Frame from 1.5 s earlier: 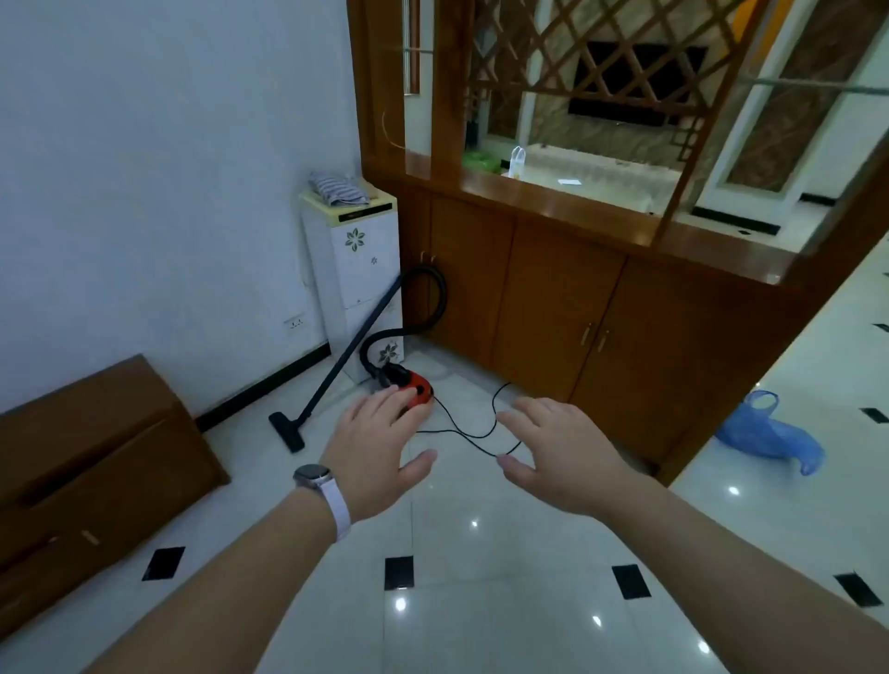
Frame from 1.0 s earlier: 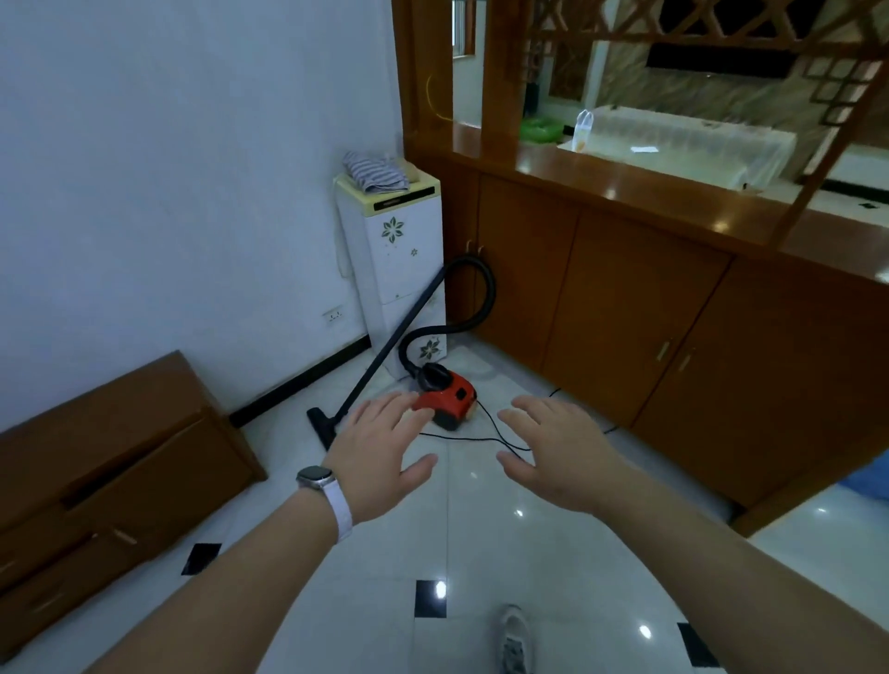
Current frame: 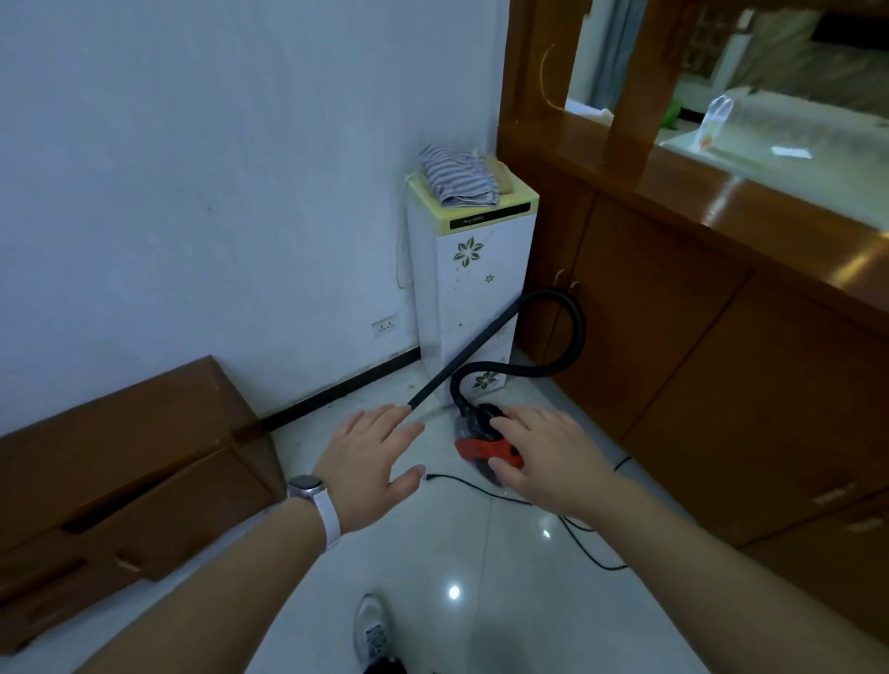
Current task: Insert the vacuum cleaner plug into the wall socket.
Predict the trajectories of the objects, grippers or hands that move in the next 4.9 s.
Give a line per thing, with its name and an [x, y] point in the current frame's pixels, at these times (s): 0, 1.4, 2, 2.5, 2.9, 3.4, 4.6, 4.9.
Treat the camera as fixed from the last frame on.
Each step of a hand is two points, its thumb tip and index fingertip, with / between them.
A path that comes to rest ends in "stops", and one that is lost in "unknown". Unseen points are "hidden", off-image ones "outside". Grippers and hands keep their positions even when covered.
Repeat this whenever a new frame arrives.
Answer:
black power plug with cord: [431, 477] [431, 477] [431, 477] [429, 477] [434, 498] [426, 448] [416, 392] [416, 386]
left hand: [420, 470]/[416, 431] [361, 315]/[361, 306] [387, 384]/[392, 378] [414, 452]/[419, 441] [417, 461]/[423, 453] [421, 440]/[422, 440] [408, 385]/[411, 384] [418, 385]/[416, 388]
right hand: [491, 457]/[491, 422] [391, 317]/[397, 306] [408, 397]/[416, 396] [428, 465]/[430, 458] [435, 479]/[436, 477] [423, 442]/[426, 442] [423, 393]/[423, 395] [424, 391]/[424, 387]

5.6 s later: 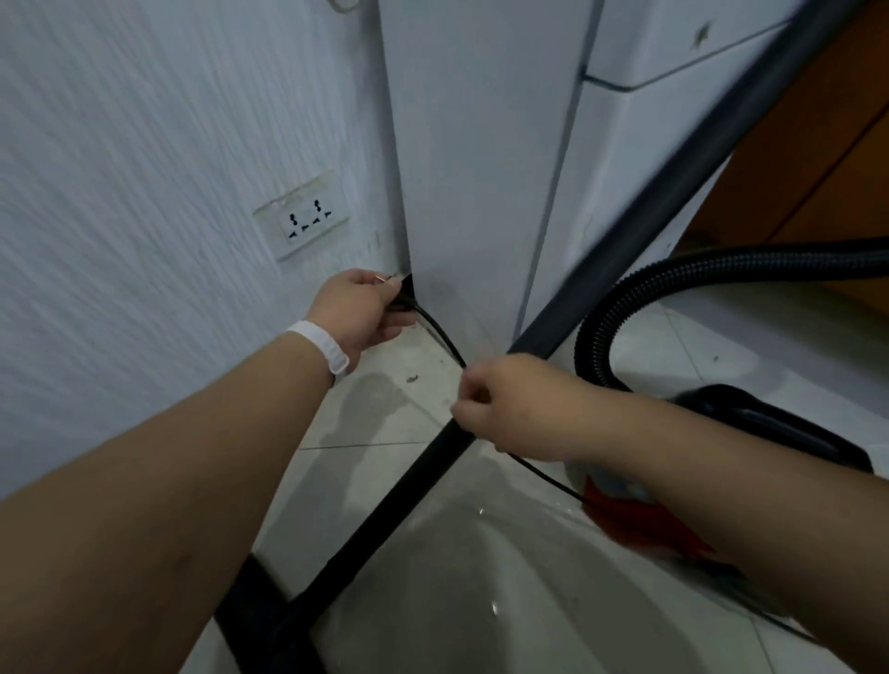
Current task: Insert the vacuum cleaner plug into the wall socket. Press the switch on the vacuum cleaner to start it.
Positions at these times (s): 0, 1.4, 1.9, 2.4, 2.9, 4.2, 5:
black power plug with cord: [399, 295] [300, 234] [325, 231] [322, 240] [310, 240] [305, 235] [306, 234]
left hand: [397, 281]/[393, 282] [310, 236]/[329, 240] [315, 239]/[312, 234] [264, 201]/[285, 144] [233, 190]/[248, 145] [242, 202]/[270, 147] [478, 382]/[476, 324]
right hand: [450, 403]/[467, 416] [304, 247]/[312, 254] [329, 236]/[340, 252] [324, 243]/[337, 259] [306, 236]/[321, 254] [308, 247]/[325, 247] [507, 393]/[518, 367]

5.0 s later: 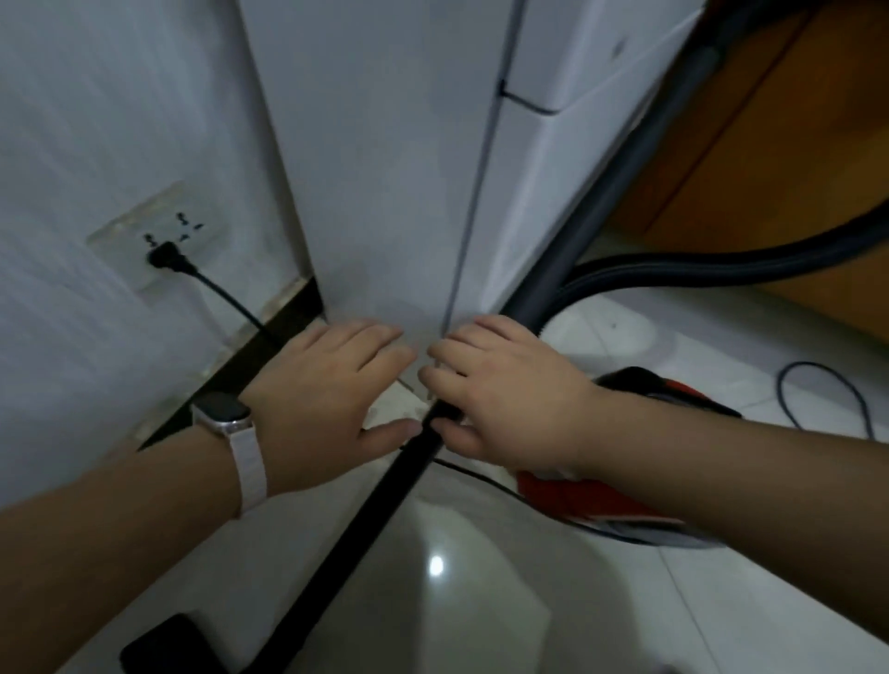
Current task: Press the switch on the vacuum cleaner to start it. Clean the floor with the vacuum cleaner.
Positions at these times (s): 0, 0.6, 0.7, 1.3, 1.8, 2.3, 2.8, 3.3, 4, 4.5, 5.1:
black vacuum wand with floor nozzle: [525, 308] [523, 369] [571, 371] [719, 384] [719, 396] [713, 391] [712, 396] [684, 409] outside outside hidden
left hand: [414, 422]/[402, 354] [518, 396]/[504, 383] [571, 396]/[554, 379] [723, 406]/[706, 395] [722, 409]/[703, 403] [714, 412]/[702, 394] [722, 416]/[711, 398] [673, 437]/[680, 408] [781, 533]/[826, 501] outside outside
right hand: [446, 427]/[452, 391] [670, 460]/[649, 421] [688, 465]/[663, 420] [795, 484]/[773, 450] [751, 484]/[730, 449] [746, 475]/[714, 429] [729, 464]/[722, 402] [798, 364]/[777, 334] outside outside unknown

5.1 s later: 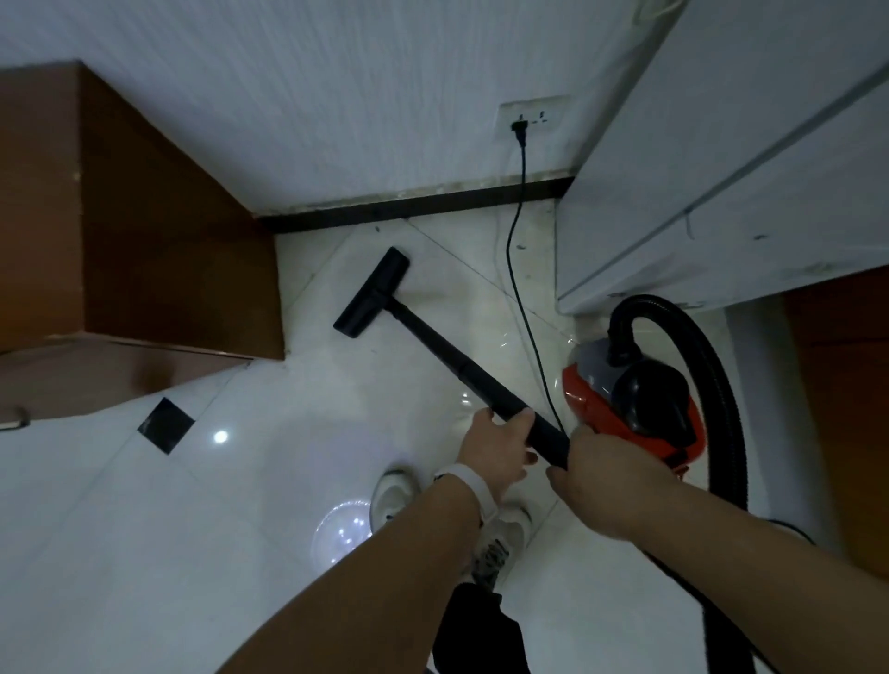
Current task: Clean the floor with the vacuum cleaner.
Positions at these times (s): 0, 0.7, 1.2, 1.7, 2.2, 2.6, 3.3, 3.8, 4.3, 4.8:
black vacuum wand with floor nozzle: [476, 379] [387, 382] [429, 411] [539, 447] [536, 452] [463, 430] [346, 416] [410, 427] [561, 416] [620, 407]
left hand: [532, 405]/[502, 402] [449, 412]/[437, 407] [493, 432]/[471, 426] [590, 459]/[558, 452] [599, 477]/[531, 451] [527, 463]/[473, 438] [401, 436]/[360, 412] [475, 459]/[431, 426] [629, 469]/[583, 429] [683, 475]/[673, 456]
right hand: [546, 462]/[572, 456] [437, 499]/[437, 484] [493, 520]/[489, 506] [650, 599]/[647, 550] [634, 592]/[630, 558] [549, 564]/[539, 518] [404, 526]/[398, 492] [479, 565]/[469, 528] [634, 576]/[634, 547] [697, 574]/[691, 532]

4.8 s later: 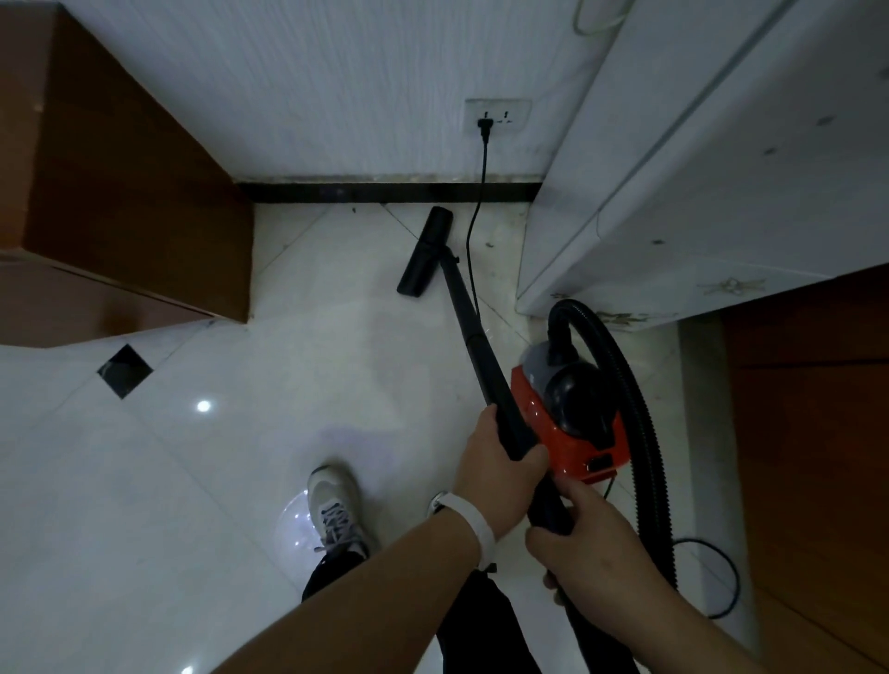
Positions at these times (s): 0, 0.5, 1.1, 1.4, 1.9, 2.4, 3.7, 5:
black vacuum wand with floor nozzle: [490, 375] [380, 374] [215, 398] [218, 412] [370, 478] [527, 565] [500, 601] [373, 397]
red and black vacuum cleaner canister: [569, 410] [569, 410] [569, 410] [569, 410] [569, 410] [569, 410] [572, 447] [571, 450]
left hand: [544, 448]/[528, 425] [430, 419]/[394, 386] [275, 452]/[259, 419] [284, 474]/[266, 441] [426, 549]/[407, 533] [559, 646]/[531, 571] outside/[508, 637] [415, 459]/[399, 417]
right hand: [524, 529]/[524, 490] [412, 499]/[411, 476] [237, 540]/[252, 518] [246, 565]/[254, 546] [391, 662]/[398, 623] outside outside [371, 546]/[367, 521]

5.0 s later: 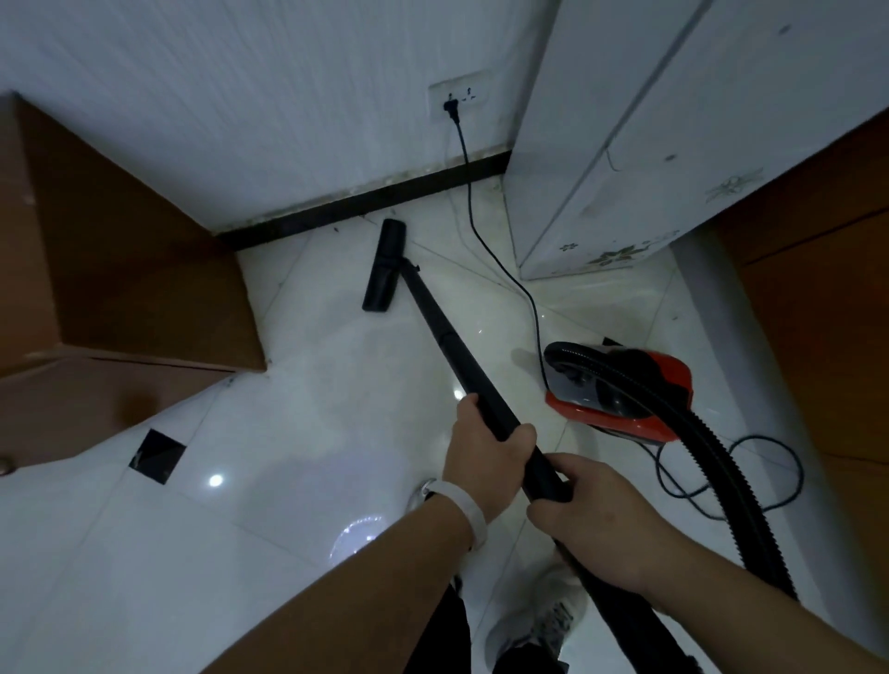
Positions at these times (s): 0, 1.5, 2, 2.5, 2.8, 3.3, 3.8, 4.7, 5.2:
black vacuum wand with floor nozzle: [471, 375] [498, 276] [423, 367] [418, 440] [418, 518] [393, 629] outside [274, 557] [342, 634]
red and black vacuum cleaner canister: [618, 391] [614, 389] [635, 403] [635, 403] [635, 403] [635, 403] [635, 403] hidden hidden
left hand: [529, 420]/[493, 390] [590, 287]/[538, 289] [501, 336]/[446, 359] [502, 402]/[442, 414] [482, 462]/[434, 479] [452, 566]/[419, 548] [444, 649]/[411, 642] [261, 428]/[249, 444] [303, 519]/[289, 531]
right hand: [533, 506]/[517, 486] [643, 331]/[639, 331] [566, 373]/[571, 379] [574, 455]/[572, 447] [552, 521]/[532, 529] [532, 577]/[527, 546] [453, 673]/[444, 656] [226, 434]/[207, 406] [283, 532]/[260, 506]

